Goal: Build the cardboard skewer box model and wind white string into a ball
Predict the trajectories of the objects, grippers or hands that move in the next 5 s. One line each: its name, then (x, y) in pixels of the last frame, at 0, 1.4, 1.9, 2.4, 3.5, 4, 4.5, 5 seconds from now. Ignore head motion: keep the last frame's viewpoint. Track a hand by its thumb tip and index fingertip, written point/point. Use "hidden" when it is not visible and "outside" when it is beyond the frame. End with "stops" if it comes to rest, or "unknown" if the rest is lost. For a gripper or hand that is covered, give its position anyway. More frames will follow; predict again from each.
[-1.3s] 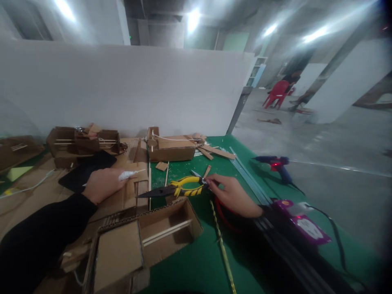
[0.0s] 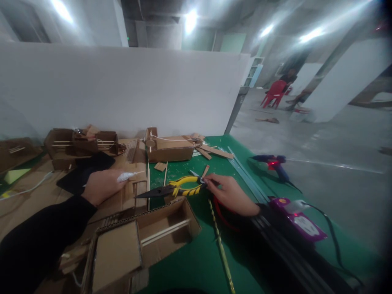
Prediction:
white string ball: hidden hidden hidden hidden hidden (144, 133) (108, 168) (107, 183)
skewer wrapped in white string: (122, 177) (122, 177) (123, 177) (118, 173) hidden hidden (111, 175) (111, 175)

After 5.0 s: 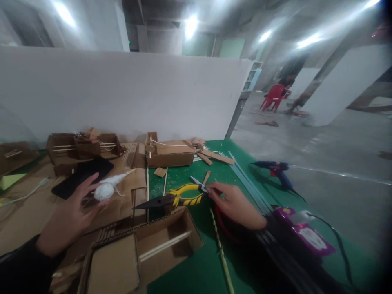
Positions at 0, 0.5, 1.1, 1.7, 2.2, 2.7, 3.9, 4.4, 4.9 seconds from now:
white string ball: (104, 192) (105, 195) (110, 197) (100, 201) (132, 210) (140, 216) (140, 220) (134, 218) (146, 240)
scissors with red and yellow handles: (211, 194) (211, 196) (212, 197) (216, 201) stops
left hand: (107, 196)/(96, 174) (109, 200)/(106, 189) (114, 204)/(110, 187) (104, 205)/(105, 188) (134, 220)/(139, 194) (145, 230)/(144, 201) (140, 231)/(144, 203) (130, 225)/(141, 202) (137, 248)/(149, 218)
right hand: (208, 189)/(204, 193) (209, 189)/(206, 194) (210, 188)/(207, 193) (216, 181)/(210, 180) (138, 246)/(153, 228) (165, 221)/(164, 223) (246, 202)/(241, 201) unknown

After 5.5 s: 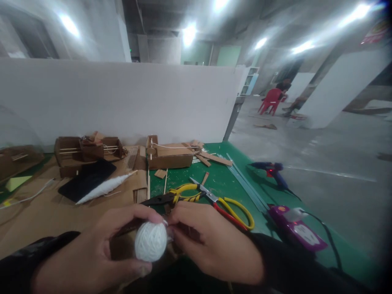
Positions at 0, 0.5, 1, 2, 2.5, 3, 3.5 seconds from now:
white string ball: (151, 241) (150, 240) (149, 240) (140, 225) (151, 236) (155, 250) (158, 247)
right hand: (173, 230)/(172, 239) (187, 221)/(195, 234) (191, 237)/(195, 247) (177, 278)/(178, 293) (177, 272)/(174, 288) (172, 246)/(169, 252) (182, 234)/(172, 235)

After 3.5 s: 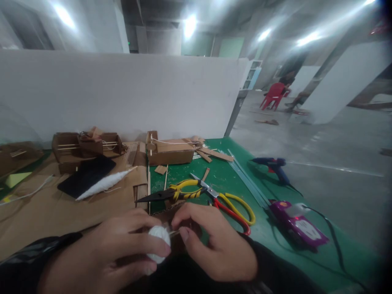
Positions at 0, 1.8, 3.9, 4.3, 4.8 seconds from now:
scissors with red and yellow handles: (214, 194) (214, 193) (227, 253) (226, 252) (229, 249)
left hand: (150, 264)/(167, 258) (148, 252)/(169, 249) (151, 261)/(169, 230) (152, 263)/(171, 231) (151, 256)/(169, 223)
right hand: (183, 230)/(173, 231) (230, 210)/(231, 208) (242, 278)/(227, 255) (238, 274)/(230, 259) (241, 267)/(238, 255)

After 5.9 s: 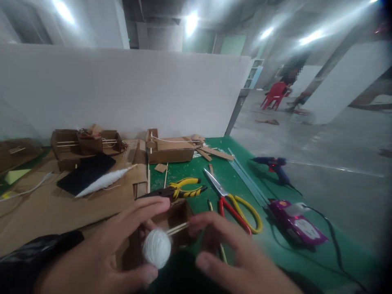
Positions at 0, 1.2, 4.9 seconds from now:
white string ball: (157, 248) (167, 245) hidden
right hand: (198, 247)/(193, 224) (165, 261)/(160, 228) unknown

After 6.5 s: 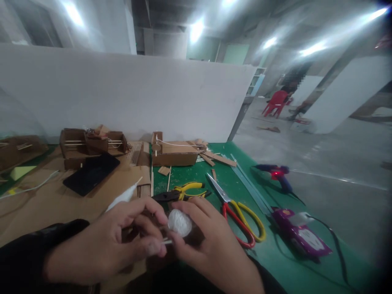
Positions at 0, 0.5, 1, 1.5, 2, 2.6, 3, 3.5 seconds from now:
white string ball: (179, 223) (177, 225) (175, 230) (179, 234) (187, 248) (188, 248) (192, 254) (190, 261)
left hand: (165, 238)/(164, 225) (165, 233)/(163, 229) (160, 234)/(157, 237) (159, 229)/(156, 231) (160, 223)/(156, 221) (161, 225)/(155, 223) (158, 246)/(170, 243) (154, 229)/(153, 236)
right hand: (175, 231)/(170, 210) (175, 231)/(169, 210) (170, 235)/(163, 214) (172, 243)/(168, 227) (168, 242)/(164, 250) (170, 236)/(165, 237) (168, 230)/(171, 239) (161, 244)/(166, 245)

